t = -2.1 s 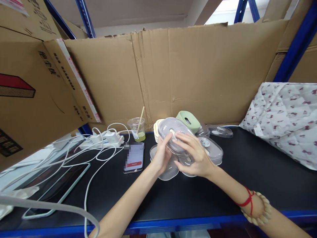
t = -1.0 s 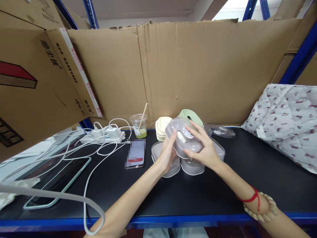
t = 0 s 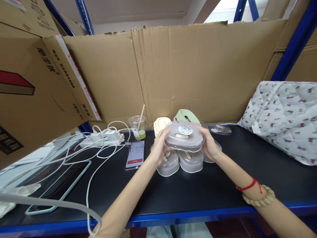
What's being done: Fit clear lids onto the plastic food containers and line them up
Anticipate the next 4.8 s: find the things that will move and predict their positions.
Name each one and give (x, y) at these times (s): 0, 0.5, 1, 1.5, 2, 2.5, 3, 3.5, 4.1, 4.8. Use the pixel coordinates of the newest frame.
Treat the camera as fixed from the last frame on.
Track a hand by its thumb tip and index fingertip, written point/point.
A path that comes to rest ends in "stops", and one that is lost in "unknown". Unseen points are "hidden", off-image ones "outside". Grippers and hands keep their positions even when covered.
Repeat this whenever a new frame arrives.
gray container with clear lid: (184, 137) (182, 135) (186, 140) (185, 143) (182, 142) (180, 140) (185, 138) (208, 133) (213, 140) (221, 137)
left hand: (171, 128)/(172, 126) (169, 126)/(172, 125) (173, 128)/(173, 130) (174, 130)/(177, 130) (171, 129)/(175, 128) (170, 125)/(176, 129) (171, 128)/(175, 127) (178, 145)/(178, 139) (187, 157)/(185, 146) (190, 143)/(189, 147)
right hand: (197, 125)/(185, 124) (192, 129)/(187, 121) (195, 129)/(186, 126) (194, 128)/(185, 127) (185, 145)/(184, 123) (181, 150)/(179, 129) (189, 145)/(187, 123) (203, 136)/(205, 124) (205, 148)/(208, 133) (196, 119)/(201, 114)

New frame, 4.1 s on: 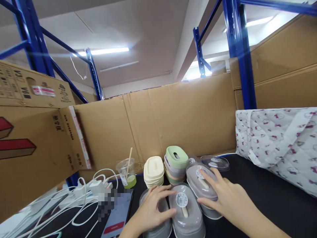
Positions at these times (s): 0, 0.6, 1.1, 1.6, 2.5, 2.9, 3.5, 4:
gray container with clear lid: (203, 182) (209, 178) stops
green slotted container piece: (177, 156) (177, 156) hidden hidden (177, 155) (176, 148) (163, 144) (162, 143)
cream container base: (154, 167) (154, 167) (154, 167) (154, 167) (154, 160) (155, 151) (158, 151) (162, 145)
left hand: (176, 213)/(176, 194) (177, 191)/(180, 196) (158, 182)/(166, 186) (163, 153)/(161, 151) (163, 167)/(148, 153) (160, 153)/(143, 144) (148, 137)/(158, 136) (155, 136)/(156, 137)
right hand: (198, 195)/(198, 172) (180, 158)/(186, 150) unknown

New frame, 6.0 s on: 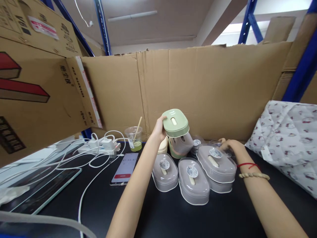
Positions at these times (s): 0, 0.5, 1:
green slotted container piece: (175, 122) (177, 125) (189, 128)
clear plastic lid: (220, 146) (230, 131) (192, 124)
left hand: (168, 117)/(169, 116) (169, 117)/(170, 117) (176, 111)/(185, 114)
right hand: (208, 153)/(214, 144) (212, 128)/(224, 116) (184, 122)/(191, 106)

